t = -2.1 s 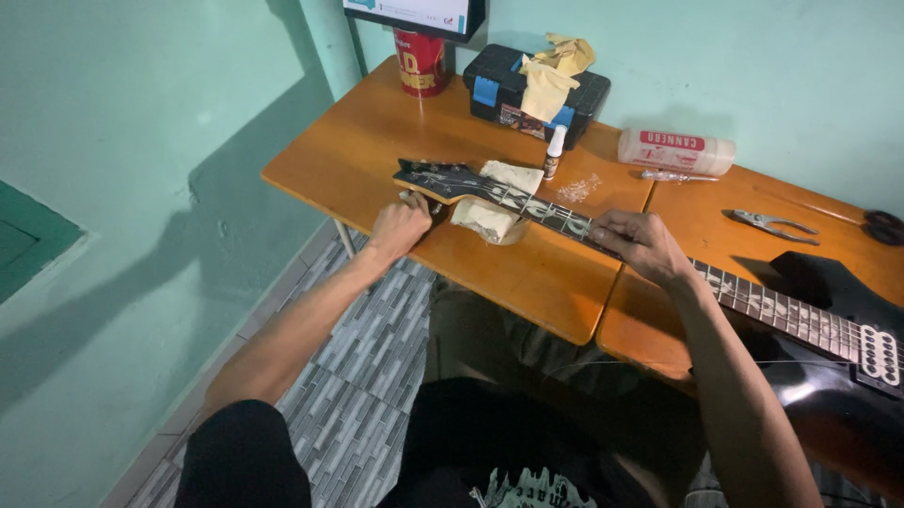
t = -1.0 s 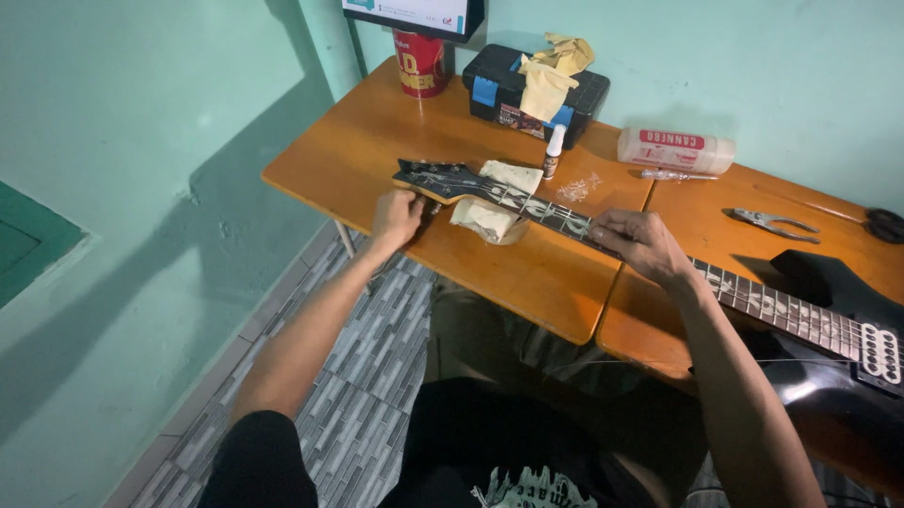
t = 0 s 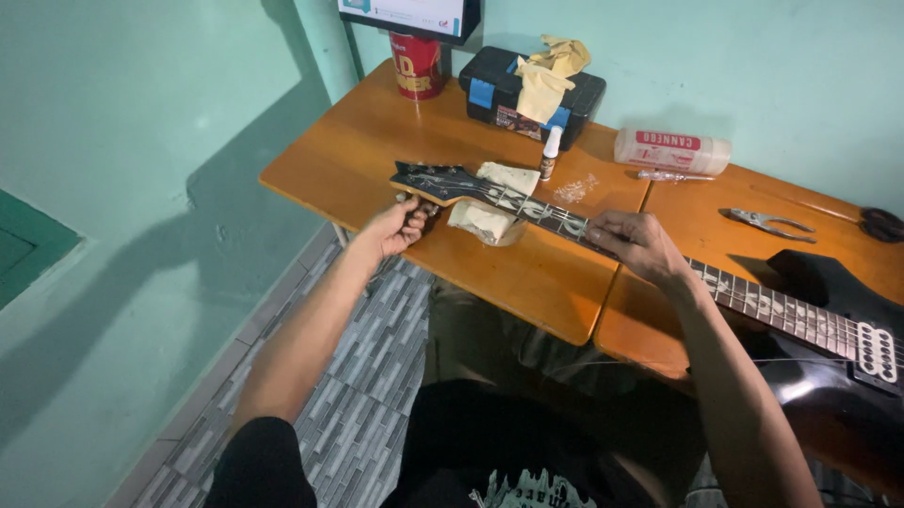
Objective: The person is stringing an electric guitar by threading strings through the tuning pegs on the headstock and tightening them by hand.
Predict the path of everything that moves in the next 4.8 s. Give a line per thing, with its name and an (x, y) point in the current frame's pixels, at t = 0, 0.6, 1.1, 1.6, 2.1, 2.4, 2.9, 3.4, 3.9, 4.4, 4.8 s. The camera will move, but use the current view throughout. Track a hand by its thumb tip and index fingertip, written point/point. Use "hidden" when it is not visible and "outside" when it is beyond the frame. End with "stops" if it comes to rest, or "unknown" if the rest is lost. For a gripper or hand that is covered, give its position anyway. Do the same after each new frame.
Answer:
left hand: (420, 198)/(421, 208) (423, 212)/(418, 216) (408, 224)/(412, 208) (418, 199)/(421, 206) (422, 206)/(415, 217) (415, 221)/(414, 215) (414, 221)/(412, 212) (423, 201)/(419, 207) (416, 225)/(415, 215) (421, 211)/(419, 213) (422, 199)/(423, 205)

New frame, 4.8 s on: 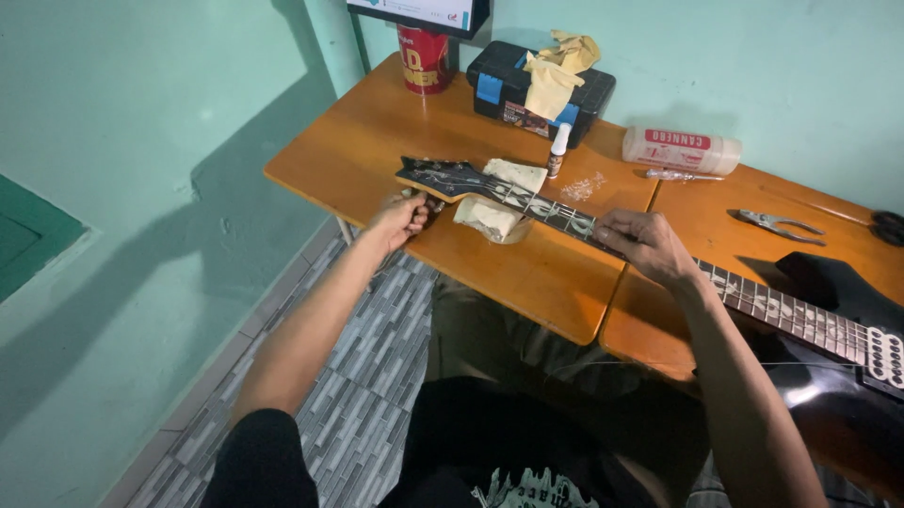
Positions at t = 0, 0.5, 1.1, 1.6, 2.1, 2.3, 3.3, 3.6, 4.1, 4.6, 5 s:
thin metal guitar string: hidden hidden (595, 234) (596, 232) (596, 230) (587, 229) (504, 194) (462, 183) (440, 179) stops
left hand: (426, 194)/(426, 200) (417, 216)/(418, 208) (421, 183)/(417, 184) (428, 180)/(429, 177) (427, 181)/(428, 181) (429, 183)/(430, 181) (429, 183)/(428, 183) (428, 179)/(426, 180) stops
right hand: (594, 230)/(590, 234) (593, 232)/(590, 238) (589, 233)/(585, 236) (593, 230)/(588, 232) (592, 227)/(590, 228) (587, 234)/(582, 236) (494, 197)/(499, 191) (456, 184)/(459, 178) (440, 185)/(442, 178) (446, 182)/(446, 177) (449, 183)/(447, 176)

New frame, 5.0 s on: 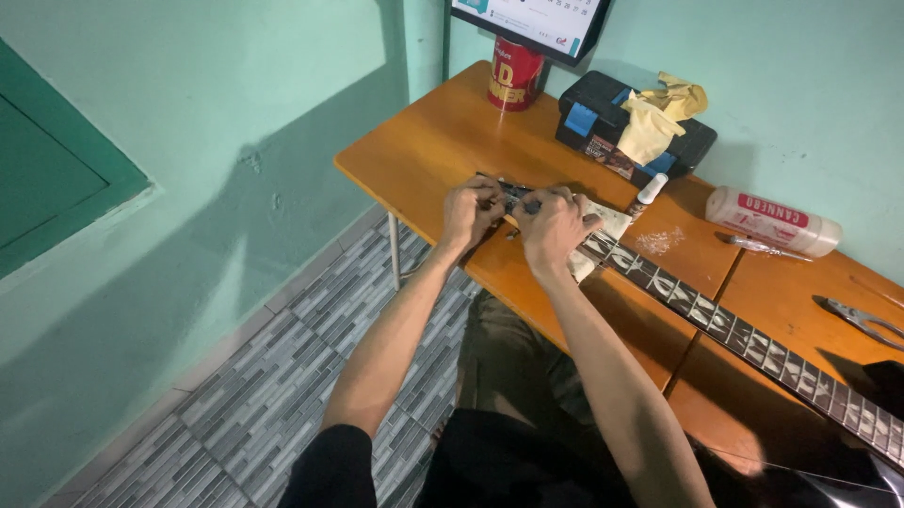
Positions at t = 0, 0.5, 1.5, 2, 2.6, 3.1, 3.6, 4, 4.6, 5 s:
thin metal guitar string: (517, 209) (515, 206) (517, 210) (537, 225) (567, 224) (629, 319) (596, 413) (616, 407) stops
left hand: (508, 204)/(504, 198) (508, 207)/(503, 197) (507, 204)/(507, 196) (505, 201)/(506, 197) (514, 202)/(513, 182) (513, 224)/(507, 218) (444, 314)/(447, 308) (460, 215)/(458, 215) (486, 214)/(488, 221) (482, 215)/(483, 218)
right hand: (527, 212)/(526, 205) (523, 211)/(525, 205) (522, 215)/(533, 214) (530, 233)/(539, 229) (570, 218)/(573, 220) (548, 270)/(552, 269) (612, 350)/(607, 330) (711, 336)/(721, 303) (734, 328)/(722, 318) (737, 329)/(724, 312)

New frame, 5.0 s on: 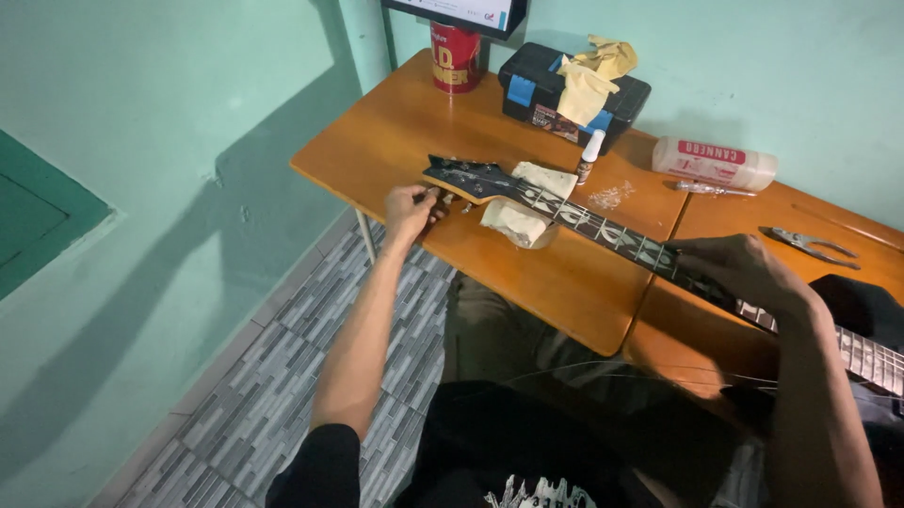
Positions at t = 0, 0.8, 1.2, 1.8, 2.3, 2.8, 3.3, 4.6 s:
left hand: (438, 194)/(440, 197) (436, 195)/(439, 198) (436, 194)/(438, 195) (428, 194)/(426, 209) (432, 209)/(430, 216) (427, 203)/(429, 196) (429, 183)/(437, 197) (430, 208)/(430, 209)
right hand: (681, 264)/(670, 251) (715, 282)/(697, 267) (704, 281)/(691, 265) (706, 280)/(692, 266) (642, 279)/(639, 235) (633, 270)/(614, 230) (625, 267)/(609, 230) (627, 268)/(618, 241)

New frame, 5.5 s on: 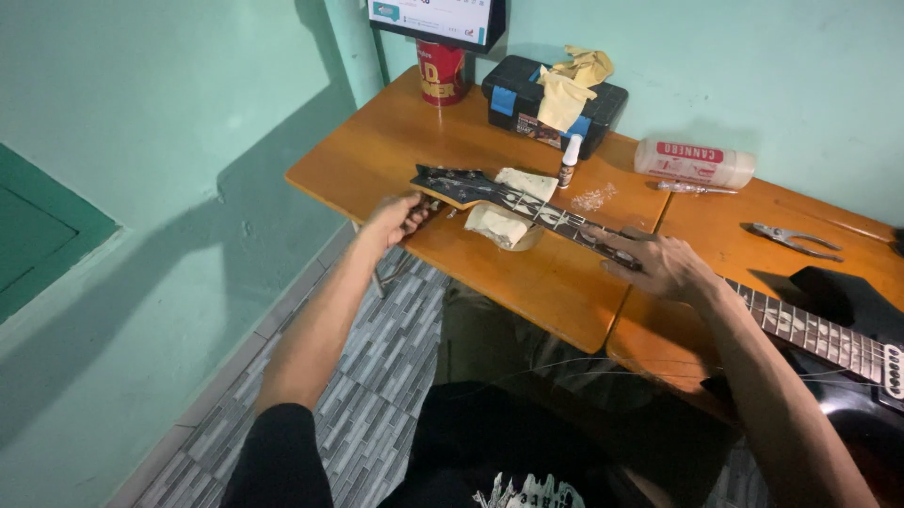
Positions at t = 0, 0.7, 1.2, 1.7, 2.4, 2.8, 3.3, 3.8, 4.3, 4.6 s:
left hand: (420, 194)/(426, 204) (422, 195)/(428, 203) (415, 210)/(414, 213) (417, 214)/(418, 222) (422, 199)/(427, 203) (422, 200)/(425, 202) (418, 213)/(416, 219) (414, 213)/(415, 219) (420, 196)/(420, 203) (423, 196)/(424, 201)

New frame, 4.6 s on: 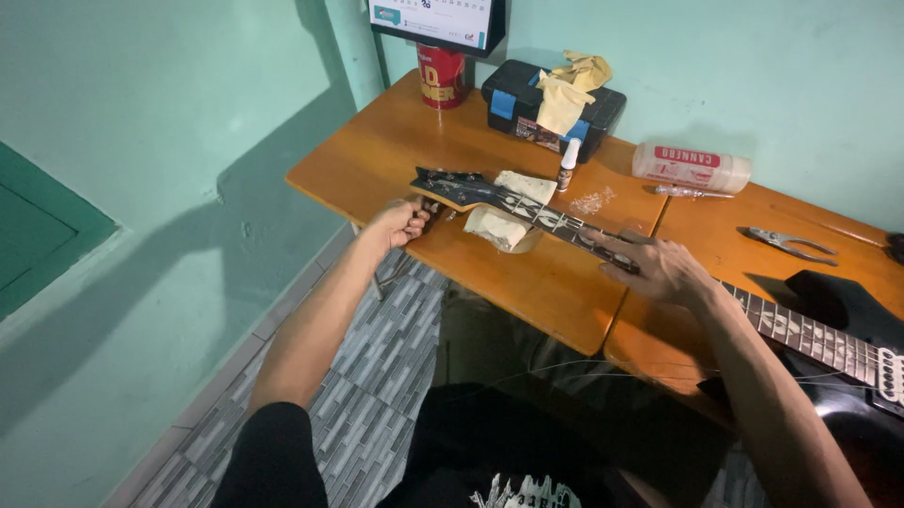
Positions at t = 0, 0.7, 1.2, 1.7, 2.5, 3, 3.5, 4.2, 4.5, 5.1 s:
left hand: (424, 201)/(425, 205) (419, 216)/(416, 220) (418, 222)/(418, 228) (420, 197)/(424, 206) (422, 207)/(421, 213) (417, 221)/(416, 229) (414, 219)/(418, 209) (430, 213)/(424, 210) (422, 199)/(422, 204) (422, 200)/(426, 205)
right hand: (602, 269)/(586, 233) (601, 269)/(587, 234) (601, 271)/(588, 238) (603, 269)/(589, 236) (603, 269)/(588, 236) (602, 268)/(586, 236) (599, 248)/(608, 246) (590, 243)/(600, 235) (591, 244)/(599, 238) (578, 235)/(581, 227)

